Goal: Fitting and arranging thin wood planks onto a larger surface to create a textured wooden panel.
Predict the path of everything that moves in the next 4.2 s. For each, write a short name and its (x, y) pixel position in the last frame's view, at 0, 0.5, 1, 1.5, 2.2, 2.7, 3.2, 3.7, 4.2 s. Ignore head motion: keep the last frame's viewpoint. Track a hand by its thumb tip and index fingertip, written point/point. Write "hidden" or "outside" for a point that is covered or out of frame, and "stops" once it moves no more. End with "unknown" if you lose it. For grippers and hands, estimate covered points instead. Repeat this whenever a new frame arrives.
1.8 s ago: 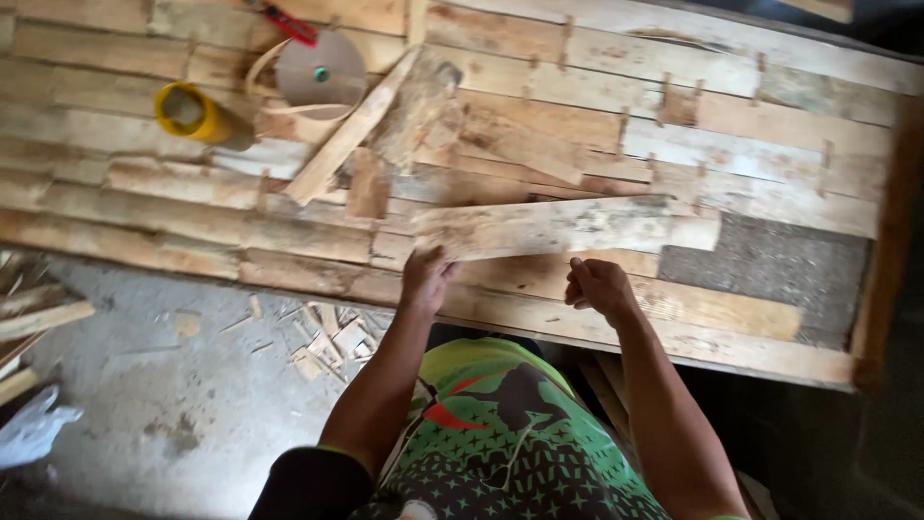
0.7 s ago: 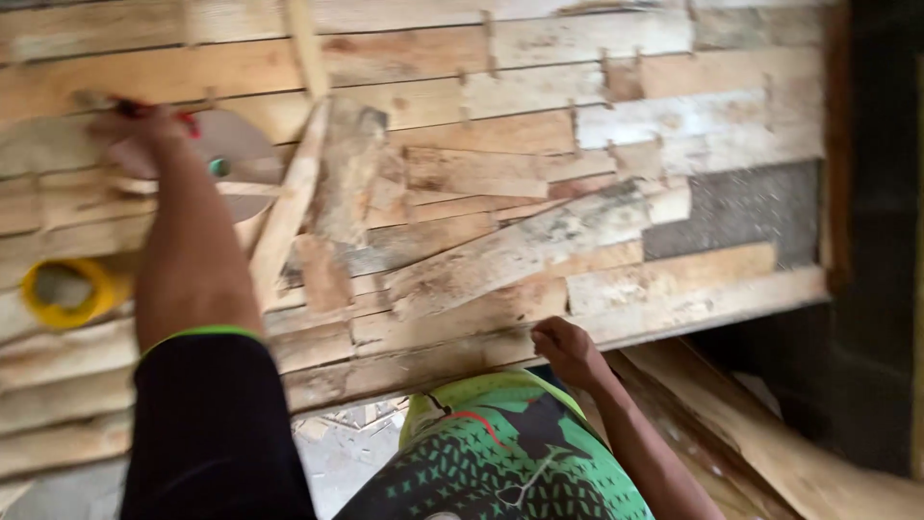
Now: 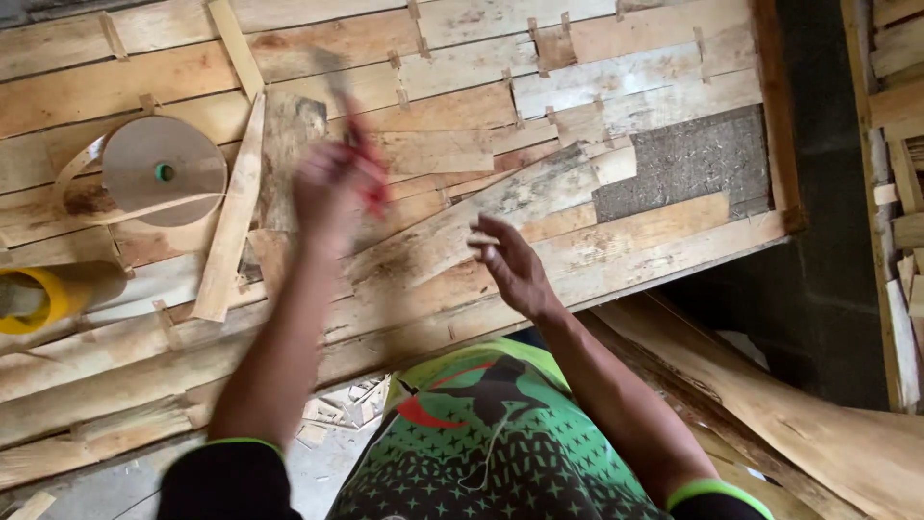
long stained wood plank: (469, 220) (469, 220) (442, 219) (504, 197) (532, 177) (516, 178) (511, 179) (514, 171) (519, 172)
red utility knife: (361, 152) (625, 251) (724, 264) (753, 247) (762, 171) (738, 157) (711, 155) (722, 158) (731, 161)
left hand: (370, 163)/(361, 157) (543, 242)/(540, 233) (534, 217)/(528, 163) (597, 214)/(611, 163) (625, 192)/(635, 148) (633, 183)/(638, 167) (630, 185)/(634, 167) (629, 180)/(638, 159) (632, 179)/(644, 154)
right hand: (488, 251)/(483, 222) (593, 242)/(581, 236) (687, 258)/(671, 254) (703, 245)/(691, 237) (700, 202)/(703, 165) (676, 196)/(681, 156) (658, 201)/(664, 158) (667, 200)/(667, 161) (677, 206)/(671, 171)

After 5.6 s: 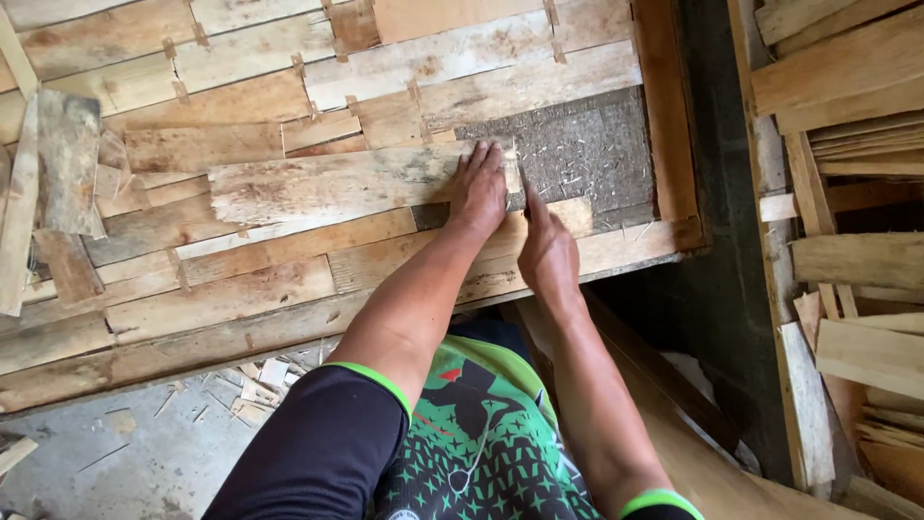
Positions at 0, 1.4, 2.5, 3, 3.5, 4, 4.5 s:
red utility knife: (527, 192) (513, 180) (517, 211) (513, 159) (513, 159) (514, 181) (521, 212)
left hand: (499, 178)/(498, 173) (492, 173)/(503, 154) (498, 175)/(497, 162) (500, 169)/(505, 168) (499, 173)/(500, 173) (490, 175)/(503, 153) (499, 181)/(501, 161)
right hand: (533, 225)/(531, 189) (525, 202)/(516, 167) (532, 240)/(522, 204) (518, 186)/(522, 149) (520, 180)/(520, 146) (527, 206)/(517, 171) (536, 248)/(527, 213)

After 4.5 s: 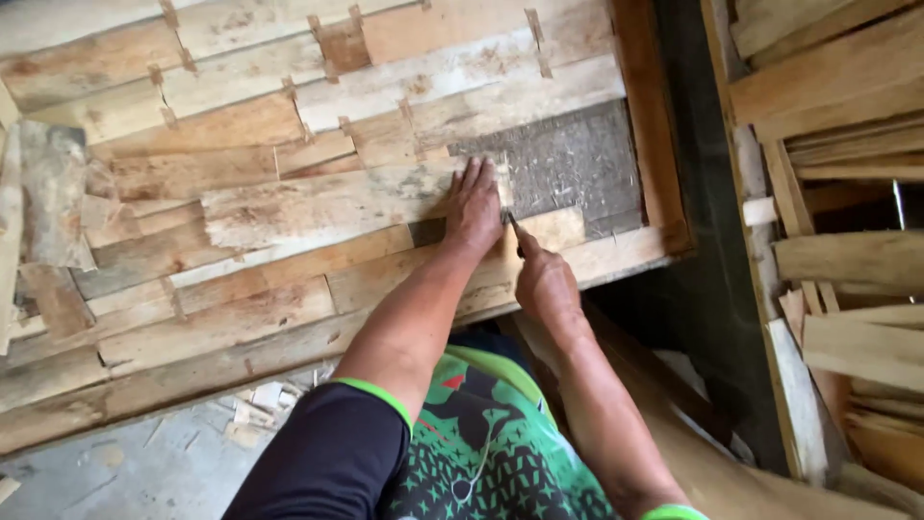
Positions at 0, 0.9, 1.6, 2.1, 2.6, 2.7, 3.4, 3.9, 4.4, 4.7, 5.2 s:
long stained wood plank: (354, 202) (354, 207) (352, 205) (358, 205) (359, 209) (357, 208) (355, 212) (363, 212) (372, 210) (374, 217) (359, 247)
red utility knife: (517, 234) (505, 185) (504, 181) (517, 224) (519, 201) (510, 190) (514, 230) (577, 190) (604, 195) stops
left hand: (493, 203)/(493, 183) (492, 201)/(493, 202) (488, 199)/(494, 187) (494, 200)/(494, 188) (488, 199)/(496, 180) (488, 196)/(497, 183) (491, 205)/(492, 188) (487, 193)/(493, 181) (477, 211)/(481, 154) (486, 239)/(487, 162) (465, 257)/(486, 191)
right hand: (534, 268)/(522, 234) (512, 210)/(514, 175) (509, 206)/(512, 171) (528, 249)/(514, 217) (524, 223)/(523, 185) (519, 214)/(517, 177) (531, 246)/(518, 214) (585, 220)/(599, 183) (537, 179)/(540, 174) (525, 175)/(514, 171) (532, 187)/(521, 186)

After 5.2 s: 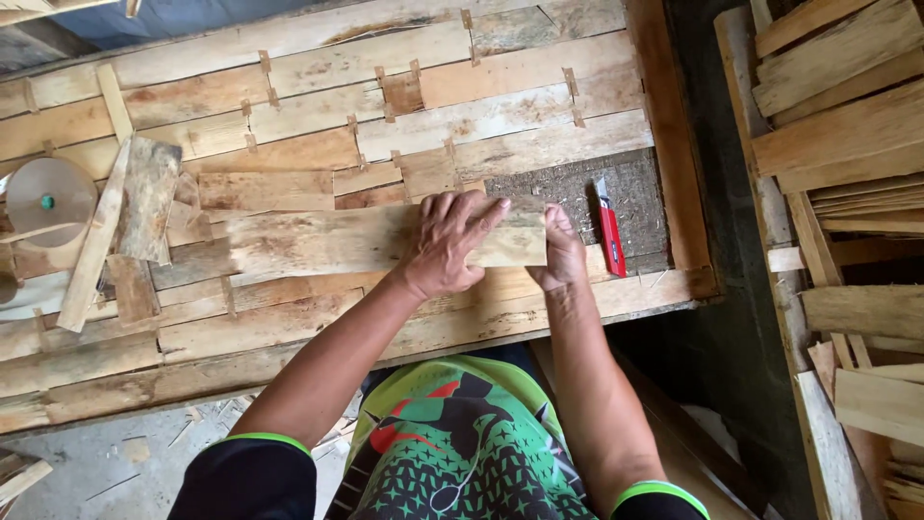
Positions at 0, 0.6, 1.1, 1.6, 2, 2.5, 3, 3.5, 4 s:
long stained wood plank: (387, 238) (396, 314) (380, 333) (327, 306) (225, 235) (316, 155) (280, 181) stops
left hand: (480, 266)/(505, 202) (472, 308)/(476, 230) (417, 240)/(421, 249) (347, 207)/(347, 220) (374, 205)/(384, 167) (416, 215)/(439, 192) (306, 282)/(338, 275) (249, 394)/(257, 385) (186, 432)/(186, 447)
right hand: (547, 208)/(538, 207) (505, 235)/(495, 226) (446, 222)/(441, 227) (499, 233)/(477, 239) (554, 167)/(565, 160) (536, 211)/(530, 209) (312, 302)/(301, 295) (241, 430)/(196, 394) (396, 262)/(401, 207)

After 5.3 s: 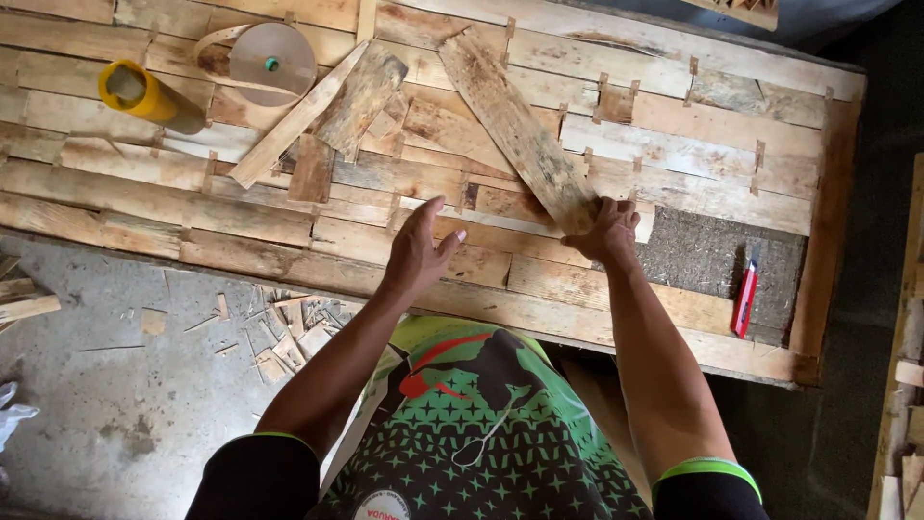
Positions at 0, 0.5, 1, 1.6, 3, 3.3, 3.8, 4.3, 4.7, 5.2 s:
long stained wood plank: (520, 130) (549, 115) (464, 93) (411, 96) (577, 197) (600, 213) (583, 212) (595, 245) (646, 257) (660, 257)
short tan wood plank: (459, 136) (459, 136) (459, 136) (459, 136) (626, 112) (659, 149) (653, 201) (650, 249) (695, 267) (712, 268)
left hand: (461, 230)/(438, 196) (517, 166)/(497, 106) (476, 177)/(478, 166) (415, 184)/(417, 173) (507, 158)/(490, 159) (541, 158)/(535, 149) (540, 124)/(540, 119) (579, 157)/(576, 157) (604, 269)/(598, 252) (618, 273)/(610, 253)
right hand: (562, 244)/(604, 201) (622, 230)/(666, 164) (494, 226)/(541, 174) (522, 175)/(527, 139) (676, 186)/(678, 184) (676, 220)/(676, 228) (643, 256)/(637, 268) (622, 296)/(623, 300) (653, 300)/(652, 310) (684, 310)/(679, 317)

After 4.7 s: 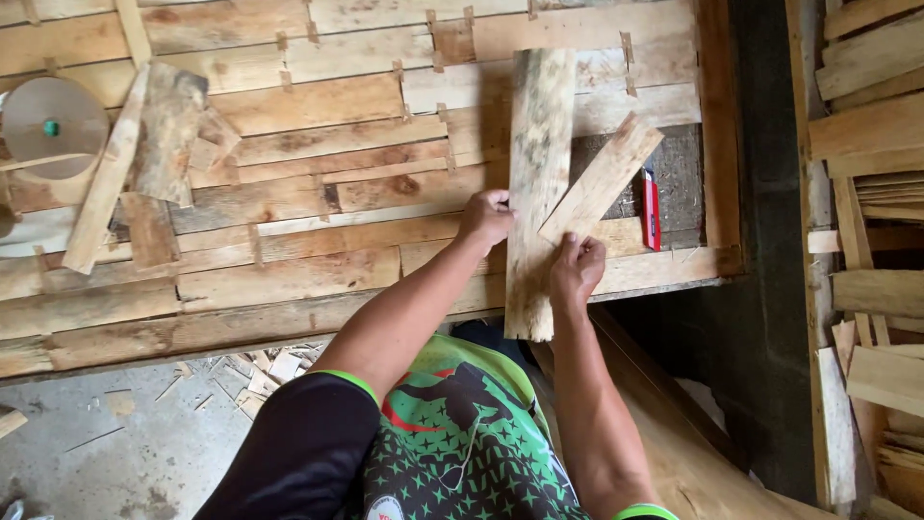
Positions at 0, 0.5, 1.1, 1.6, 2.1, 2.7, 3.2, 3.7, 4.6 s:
long stained wood plank: (539, 195) (552, 191) (542, 220) (538, 222) (534, 226) (536, 220) (533, 220) (534, 219) (542, 213)
red utility knife: (651, 205) (651, 205) (651, 205) (651, 205) (651, 205) (651, 205) (651, 205) (651, 205) (605, 120)
short tan wood plank: (602, 181) (628, 170) (553, 122) (553, 121) (551, 123) (553, 117) stops
left hand: (516, 213)/(508, 194) (535, 210)/(523, 188) (523, 147)/(532, 118) (533, 147)/(537, 107) (522, 146)/(536, 104) (530, 154)/(535, 101) (518, 151)/(534, 103) (526, 119)/(530, 103) (538, 143)/(547, 90)
right hand: (571, 231)/(575, 239) (608, 227)/(607, 236) (554, 182)/(563, 170) (552, 179)/(561, 168) (551, 180)/(559, 169) (556, 176)/(559, 177) (555, 179)/(558, 180) (560, 194)/(563, 186) (591, 154)/(596, 141)

